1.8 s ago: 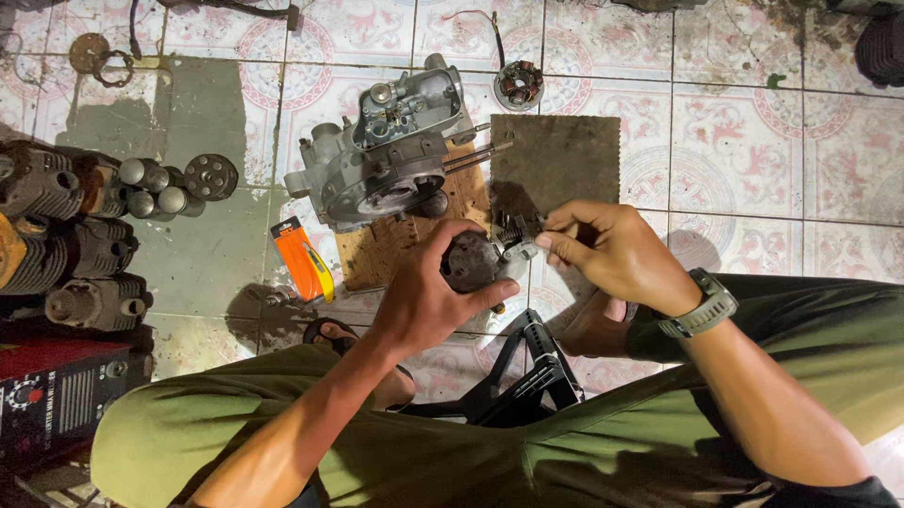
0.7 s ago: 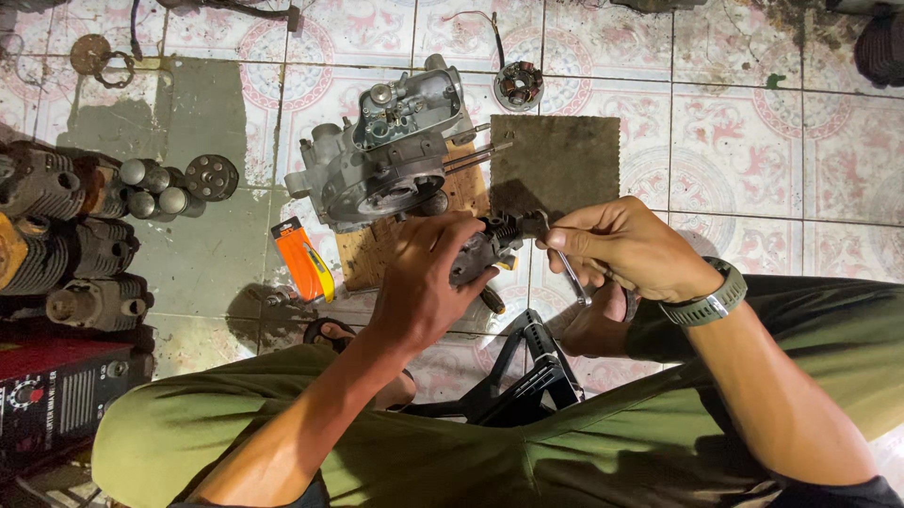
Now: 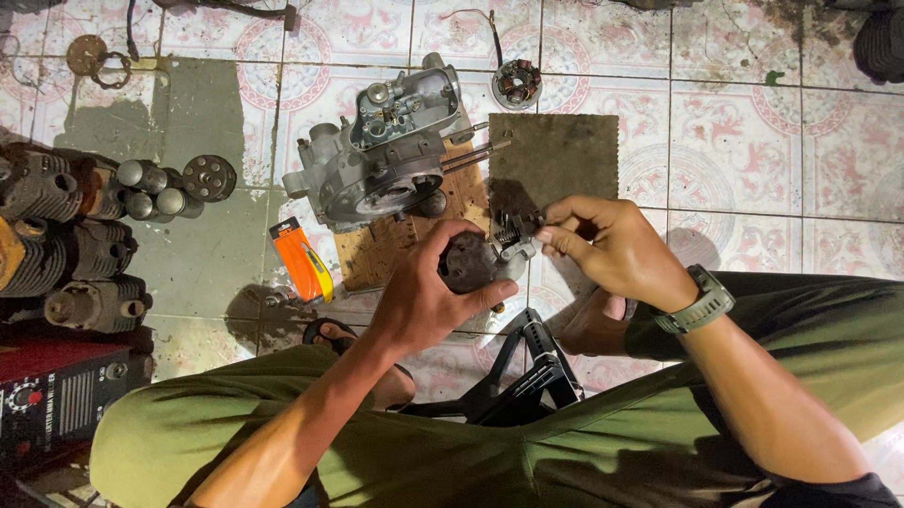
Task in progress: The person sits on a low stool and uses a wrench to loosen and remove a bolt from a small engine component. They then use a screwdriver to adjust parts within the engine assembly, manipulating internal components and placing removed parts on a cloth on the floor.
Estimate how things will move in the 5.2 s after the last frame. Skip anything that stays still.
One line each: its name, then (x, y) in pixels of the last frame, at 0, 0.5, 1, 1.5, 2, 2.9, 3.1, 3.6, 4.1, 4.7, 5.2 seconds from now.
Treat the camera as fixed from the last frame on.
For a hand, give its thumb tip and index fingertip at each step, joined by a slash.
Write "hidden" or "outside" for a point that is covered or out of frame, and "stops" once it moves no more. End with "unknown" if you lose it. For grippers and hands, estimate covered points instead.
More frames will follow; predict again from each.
small gray metal engine component with spring: (479, 258) (472, 253) (478, 251) (478, 258) (477, 259) (483, 242) (483, 246) (480, 261) (475, 254) (485, 241) (480, 262)
left hand: (508, 284)/(480, 227) (503, 280)/(470, 224) (491, 270)/(482, 220) (505, 284)/(483, 223) (507, 287)/(485, 243) (491, 267)/(494, 233) (492, 271)/(492, 232) (511, 292)/(488, 242) (494, 275)/(476, 222) (490, 261)/(494, 236) (512, 292)/(484, 238)
right hand: (546, 237)/(538, 224) (546, 238)/(539, 235) (551, 230)/(547, 250) (547, 232)/(542, 238) (546, 227)/(539, 213) (551, 230)/(551, 254) (550, 231)/(547, 252) (548, 233)/(544, 217) (548, 231)/(545, 251) (549, 232)/(552, 259) (546, 237)/(546, 222)

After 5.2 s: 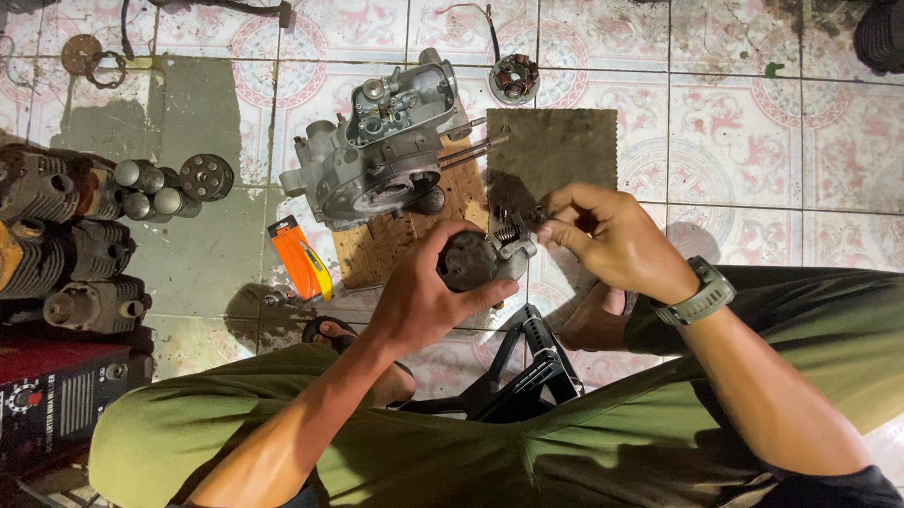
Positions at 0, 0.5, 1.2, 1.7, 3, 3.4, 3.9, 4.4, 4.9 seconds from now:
left hand: (509, 288)/(481, 234) (497, 270)/(467, 212) (492, 264)/(489, 225) (509, 290)/(483, 241) (503, 282)/(482, 228) (508, 288)/(484, 243) (490, 273)/(474, 218) (498, 272)/(488, 229) (509, 294)/(485, 245)
right hand: (544, 233)/(544, 218) (546, 234)/(540, 236) (553, 221)/(551, 250) (546, 225)/(548, 216) (547, 230)/(546, 234) (547, 217)/(549, 214) (549, 226)/(539, 235) (547, 230)/(544, 244) (543, 222)/(549, 219)

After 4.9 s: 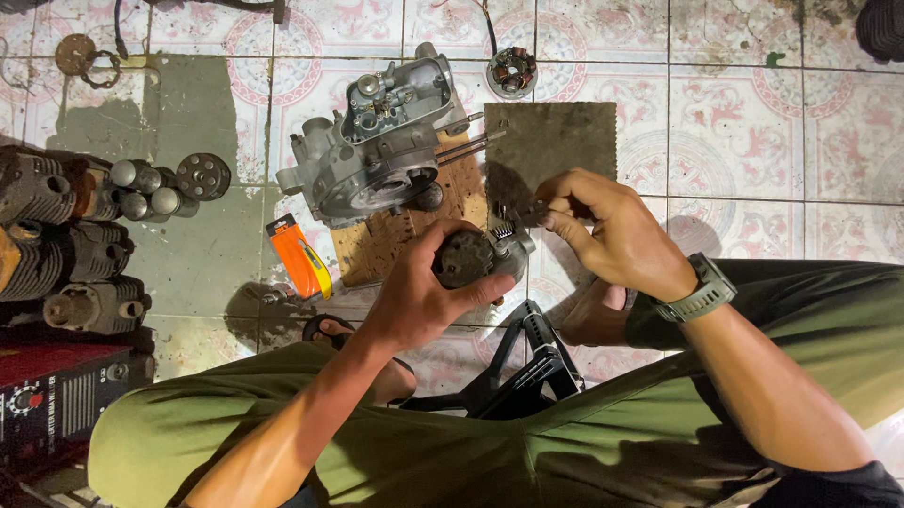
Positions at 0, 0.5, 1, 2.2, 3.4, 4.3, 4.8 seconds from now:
small silver combination wrench: (564, 260) (564, 260) (568, 258) (565, 257) (550, 256) (547, 239) (549, 250)
left hand: (507, 292)/(482, 243) (488, 270)/(475, 215) (487, 259)/(487, 224) (490, 265)/(477, 217) (490, 273)/(470, 216) (505, 288)/(479, 229) (493, 275)/(465, 217)
right hand: (541, 218)/(547, 215) (550, 226)/(543, 241) (553, 216)/(547, 240) (550, 218)/(548, 237) (544, 237)/(537, 239) (543, 228)/(544, 225) (542, 235)/(537, 228)

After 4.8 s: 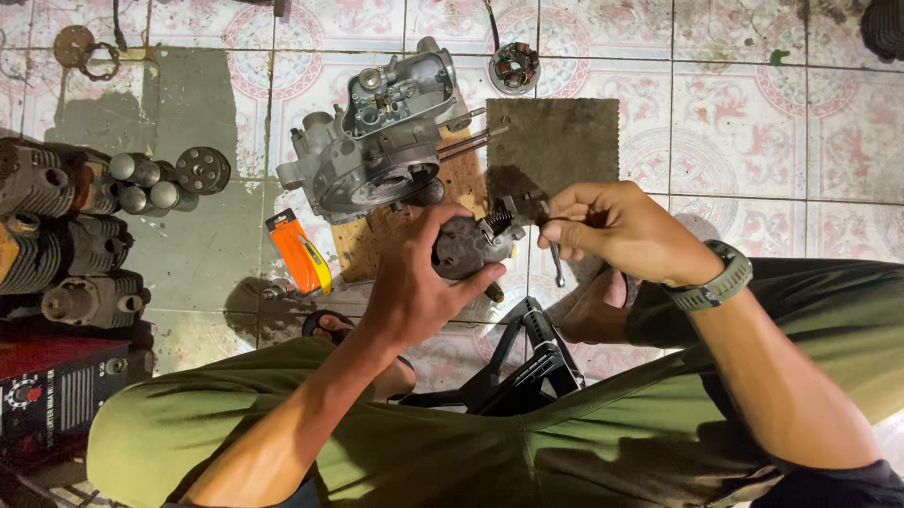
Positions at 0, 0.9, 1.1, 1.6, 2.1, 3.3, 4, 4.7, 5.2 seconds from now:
small gray metal engine component with spring: (470, 246) (482, 253) (483, 253) (478, 251) (471, 244) (477, 251) (480, 243) (486, 234) (483, 254)
small silver combination wrench: (552, 247) (555, 245) (557, 246) (563, 249) (569, 252) hidden (576, 253) (576, 252) (569, 249)
left hand: (496, 272)/(468, 213) (507, 274)/(487, 217) (513, 279)/(486, 221) (510, 287)/(486, 237) (492, 263)/(474, 207) (509, 285)/(480, 230) (491, 256)/(485, 213) (497, 256)/(498, 223) (514, 292)/(489, 239)
right hand: (546, 231)/(540, 225) (545, 226)/(547, 231) (551, 226)/(547, 211) (549, 208)/(549, 197) (556, 217)/(546, 228) (557, 215)/(554, 200) (561, 217)/(555, 233) (555, 218)/(554, 239) (550, 211)/(557, 210)

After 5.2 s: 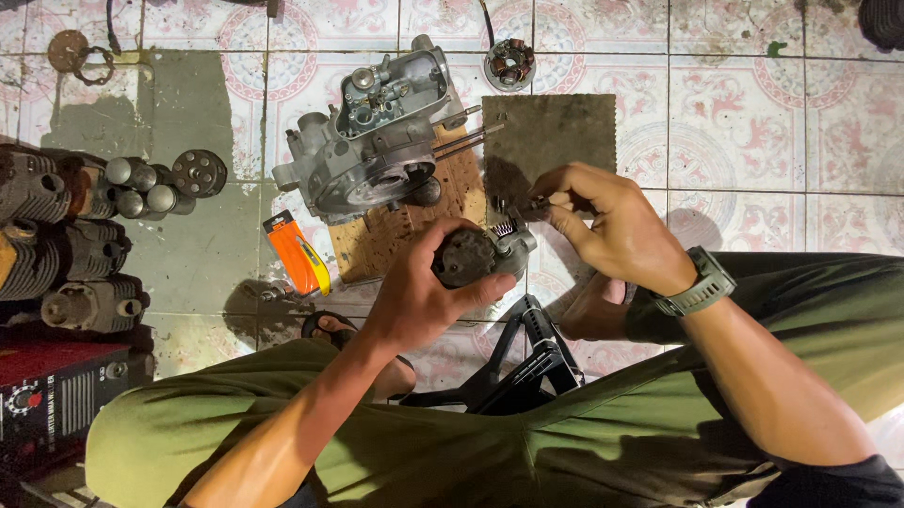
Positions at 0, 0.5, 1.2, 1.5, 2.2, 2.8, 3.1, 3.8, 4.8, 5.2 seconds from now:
small gray metal engine component with spring: (476, 254) (466, 244) (475, 245) (479, 249) (469, 250) (475, 243) (477, 229) (474, 251) (467, 229) (455, 213)
small silver combination wrench: (563, 247) (557, 244) (562, 252) (562, 252) (553, 233) (576, 248) (580, 246) hidden (580, 188) hidden
small metal bolt: (525, 216) (519, 214) (526, 215) (532, 217) (535, 216) (538, 215) (537, 217) (548, 201) (573, 142) hidden
left hand: (507, 292)/(482, 238) (490, 268)/(464, 210) (490, 260)/(479, 214) (496, 266)/(487, 220) (501, 281)/(473, 224) (486, 257)/(482, 213) (480, 243)/(490, 225) (508, 288)/(479, 226) (495, 250)/(466, 205) (489, 226)/(453, 191)
right hand: (543, 209)/(550, 208) (544, 224)/(536, 220) (551, 231)/(546, 229) (545, 226)/(544, 226) (553, 225)/(552, 210) (554, 213)/(556, 240) (555, 206)/(557, 236) (550, 216)/(548, 207) (569, 154)/(554, 151) (536, 185)/(539, 186)

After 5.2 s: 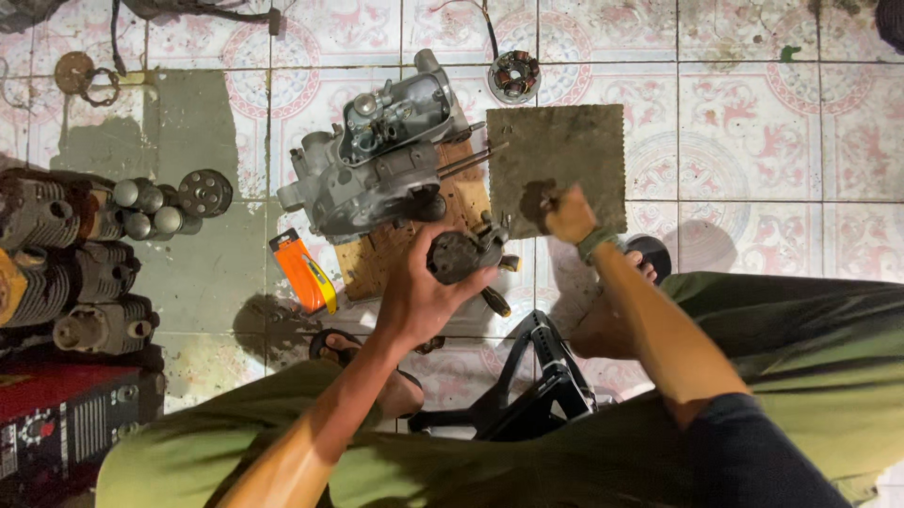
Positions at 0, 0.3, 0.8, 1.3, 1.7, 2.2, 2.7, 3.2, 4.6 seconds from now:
small gray metal engine component with spring: (462, 254) (446, 251) (437, 245) (439, 250) (438, 253) (437, 253) (436, 255) (438, 267) (512, 245)
small metal bolt: hidden hidden hidden hidden hidden (510, 201) (506, 200) (492, 203) hidden
left hand: (497, 271)/(459, 228) (475, 266)/(438, 235) (466, 260)/(438, 229) (466, 266)/(437, 235) (466, 271)/(437, 236) (465, 271)/(436, 234) (465, 272)/(436, 236) (469, 283)/(436, 227) (530, 274)/(498, 216)
right hand: (544, 203)/(547, 203) (519, 221)/(532, 216) (521, 218)/(519, 216) (518, 222)/(521, 216) (521, 223)/(522, 218) (525, 224)/(522, 214) (521, 217)/(534, 220) (520, 167)/(517, 171) (537, 243)/(535, 235)

